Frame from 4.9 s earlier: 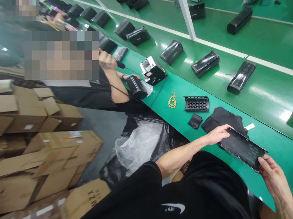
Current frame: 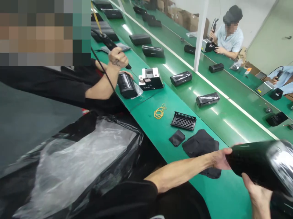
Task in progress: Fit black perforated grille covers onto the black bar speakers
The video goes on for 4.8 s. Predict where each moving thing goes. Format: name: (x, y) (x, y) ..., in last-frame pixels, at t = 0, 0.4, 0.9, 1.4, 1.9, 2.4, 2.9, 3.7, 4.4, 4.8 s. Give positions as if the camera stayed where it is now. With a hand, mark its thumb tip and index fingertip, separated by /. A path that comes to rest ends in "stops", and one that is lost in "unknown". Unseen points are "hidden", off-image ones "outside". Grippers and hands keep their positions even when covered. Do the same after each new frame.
black perforated grille cover: hidden hidden hidden (234, 176) (239, 168) hidden hidden (265, 142) stops
black perforated grille cover: (184, 121) (184, 121) (184, 121) (184, 121) (184, 121) (184, 121) (182, 123) (193, 123) (204, 161) (189, 138)
black bar speaker: (261, 164) (244, 163) (254, 167) (234, 176) (240, 167) (251, 156) (265, 142) stops
left hand: (231, 147)/(242, 138) (238, 173)/(248, 139) (230, 162)/(234, 139) (226, 156)/(223, 152) (229, 155)/(224, 151) (217, 135)/(215, 130) (184, 121)/(183, 119) (191, 120)/(193, 120) (209, 163)/(205, 167) (193, 136)/(192, 144)
right hand: (245, 169)/(267, 156) (244, 177)/(252, 154) (256, 192)/(273, 172) (245, 181)/(240, 179) (239, 186)/(239, 181) unknown

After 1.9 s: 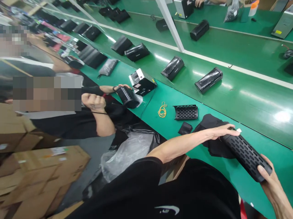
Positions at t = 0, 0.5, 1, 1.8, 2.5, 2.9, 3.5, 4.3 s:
black perforated grille cover: (247, 155) hidden hidden (282, 118) stops
black perforated grille cover: (186, 112) (186, 112) (186, 113) (192, 112) (215, 145) (187, 130) (230, 156) (239, 152)
black bar speaker: (246, 156) (257, 144) (272, 128) stops
black fabric liner: hidden hidden hidden (229, 156) hidden hidden (220, 170) (229, 176)
left hand: (240, 135)/(236, 130) (223, 116)/(221, 111) (188, 110)/(187, 108) (190, 108)/(194, 107) (220, 146)/(219, 149) (195, 126)/(197, 132) (236, 156)/(238, 160) (234, 145)/(236, 145)

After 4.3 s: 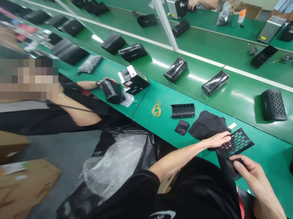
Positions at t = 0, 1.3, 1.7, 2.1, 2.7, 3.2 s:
black perforated grille cover: (236, 143) (233, 152) (234, 151) (235, 151) (234, 150) (238, 143)
black fabric liner: (229, 164) (233, 152) (234, 152) (235, 152) (234, 151) (238, 144)
left hand: (231, 137)/(232, 138) (224, 143)/(225, 138) (223, 145)/(226, 137) (223, 143)/(227, 137) (221, 143)/(226, 136) (220, 127)/(227, 130)
right hand: (236, 163)/(231, 160) (247, 154)/(249, 158) (250, 154)/(250, 158) (250, 154)/(251, 157) (250, 153)/(251, 156) (255, 145)/(254, 146)

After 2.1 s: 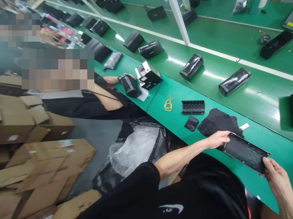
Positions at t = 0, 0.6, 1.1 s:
black perforated grille cover: (246, 153) (245, 153) (251, 146)
black fabric liner: (244, 153) (243, 153) (249, 146)
left hand: (233, 143)/(237, 137) (230, 143)/(236, 136) (230, 126)/(238, 130)
right hand: (262, 158)/(262, 161) (262, 157)/(262, 159) (270, 150)/(268, 150)

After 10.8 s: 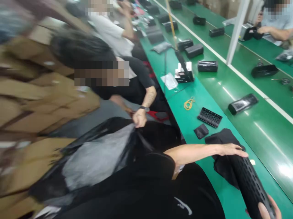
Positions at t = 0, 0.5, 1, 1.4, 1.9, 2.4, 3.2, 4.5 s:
black perforated grille cover: (210, 117) (210, 117) (211, 116) (229, 137) (235, 143) (234, 139) stops
black fabric liner: hidden hidden (232, 170) (233, 171) (232, 170) (229, 171) (228, 174) (229, 174)
left hand: (251, 159)/(248, 150) (204, 115)/(203, 113) (209, 110)/(209, 111) (223, 128)/(223, 129) (232, 135)/(231, 135) (224, 168)/(223, 162) (229, 169)/(228, 169) (230, 172)/(227, 173)

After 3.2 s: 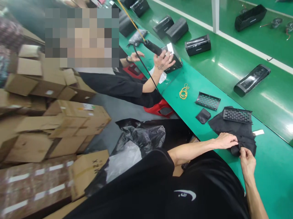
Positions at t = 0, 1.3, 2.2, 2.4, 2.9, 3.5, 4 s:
black fabric liner: (238, 148) (238, 149) outside (278, 170) (249, 157) (247, 153) (255, 152)
left hand: (238, 144)/(237, 144) (240, 147)/(237, 148) (231, 143)/(231, 141) (246, 149)/(242, 138) (245, 147)/(243, 146) (244, 141)/(236, 144) (247, 141)/(244, 143)
right hand: (240, 147)/(240, 149) (243, 148)/(242, 153) outside (287, 174)/(281, 167) (257, 159)/(255, 157) (259, 161)/(257, 161) (278, 169)/(267, 161)

